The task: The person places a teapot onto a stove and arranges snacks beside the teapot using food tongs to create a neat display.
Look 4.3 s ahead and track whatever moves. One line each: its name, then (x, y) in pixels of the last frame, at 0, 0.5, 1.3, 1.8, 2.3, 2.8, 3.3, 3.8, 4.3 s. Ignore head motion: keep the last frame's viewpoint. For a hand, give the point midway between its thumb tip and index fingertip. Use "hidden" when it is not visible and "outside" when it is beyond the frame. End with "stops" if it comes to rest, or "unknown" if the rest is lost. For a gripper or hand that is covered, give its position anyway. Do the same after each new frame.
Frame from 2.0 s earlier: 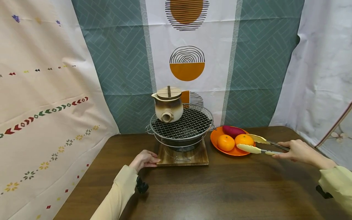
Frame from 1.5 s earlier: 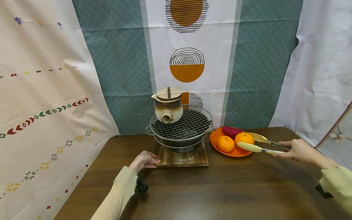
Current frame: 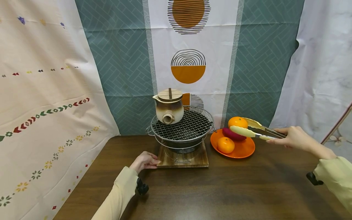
metal tongs with pale yellow tips: (260, 132) (256, 127) (248, 118) (244, 113) (239, 111) (230, 109) (223, 109) (217, 110) (213, 110)
orange tangerine: (238, 125) (234, 121) (226, 111) (222, 107) (217, 105) (209, 104) (205, 104) (200, 105) (196, 105)
right hand: (270, 135) (266, 131) (259, 121) (254, 117) (249, 114) (239, 113) (230, 112) (223, 113) (219, 114)

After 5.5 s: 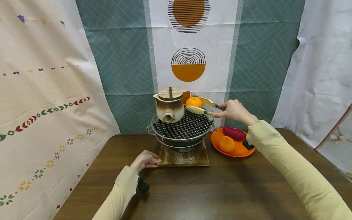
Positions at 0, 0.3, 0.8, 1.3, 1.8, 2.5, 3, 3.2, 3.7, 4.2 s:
metal tongs with pale yellow tips: (210, 109) (209, 109) (210, 108) (213, 105) (222, 104) (230, 105) (237, 108) (240, 111) (245, 119) (249, 126)
right hand: (214, 115) (215, 115) (215, 112) (219, 112) (228, 110) (236, 112) (244, 117) (247, 120) (251, 128) (255, 136)

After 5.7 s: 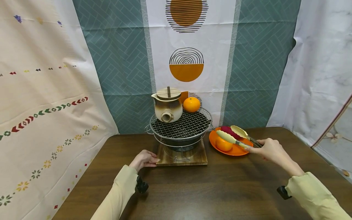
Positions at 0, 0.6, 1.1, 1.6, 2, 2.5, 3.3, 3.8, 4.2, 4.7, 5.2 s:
metal tongs with pale yellow tips: (242, 140) (240, 145) (239, 147) (238, 147) (238, 148) (238, 147) (241, 141) (244, 135) (245, 131) (245, 124) (244, 120)
orange tangerine: (224, 143) (224, 143) (224, 143) (224, 143) (225, 143) (225, 142) (227, 135) (230, 129) (231, 124) (230, 117) (228, 113)
right hand: (248, 149) (246, 151) (245, 154) (244, 156) (244, 155) (244, 154) (246, 147) (250, 141) (251, 137) (251, 133) (249, 127)

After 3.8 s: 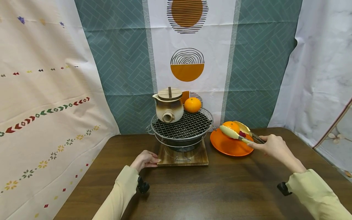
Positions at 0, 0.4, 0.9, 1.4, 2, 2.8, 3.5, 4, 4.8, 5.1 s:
metal tongs with pale yellow tips: (245, 136) (246, 131) (246, 125) (245, 121) (239, 116) (226, 115) (221, 115) (221, 116) (221, 115) (223, 112)
orange tangerine: (231, 130) (232, 124) (231, 117) (229, 113) (222, 108) (210, 109) (205, 110) stops
right hand: (251, 142) (252, 137) (252, 133) (250, 128) (244, 124) (232, 120) (229, 119) stops

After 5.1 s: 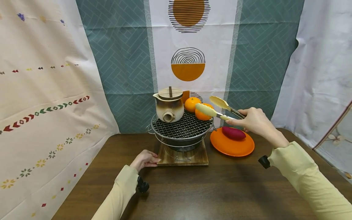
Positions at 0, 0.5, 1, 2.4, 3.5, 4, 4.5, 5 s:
metal tongs with pale yellow tips: (224, 112) (230, 107) (237, 108) (251, 120) (252, 130) (251, 134) (249, 135) (249, 136)
right hand: (231, 117) (236, 114) (244, 115) (257, 127) (259, 140) (257, 142) (256, 144) (254, 143)

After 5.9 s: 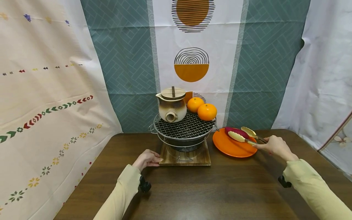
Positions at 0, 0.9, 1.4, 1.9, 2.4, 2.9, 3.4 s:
metal tongs with pale yellow tips: (251, 139) (251, 139) (253, 136) (254, 133) (255, 129) (255, 124) (255, 120)
purple sweet potato: (237, 134) (237, 133) (237, 129) (237, 125) (237, 120) (236, 114) (236, 109)
right hand: (257, 148) (256, 147) (258, 144) (258, 139) (261, 135) (261, 131) (262, 127)

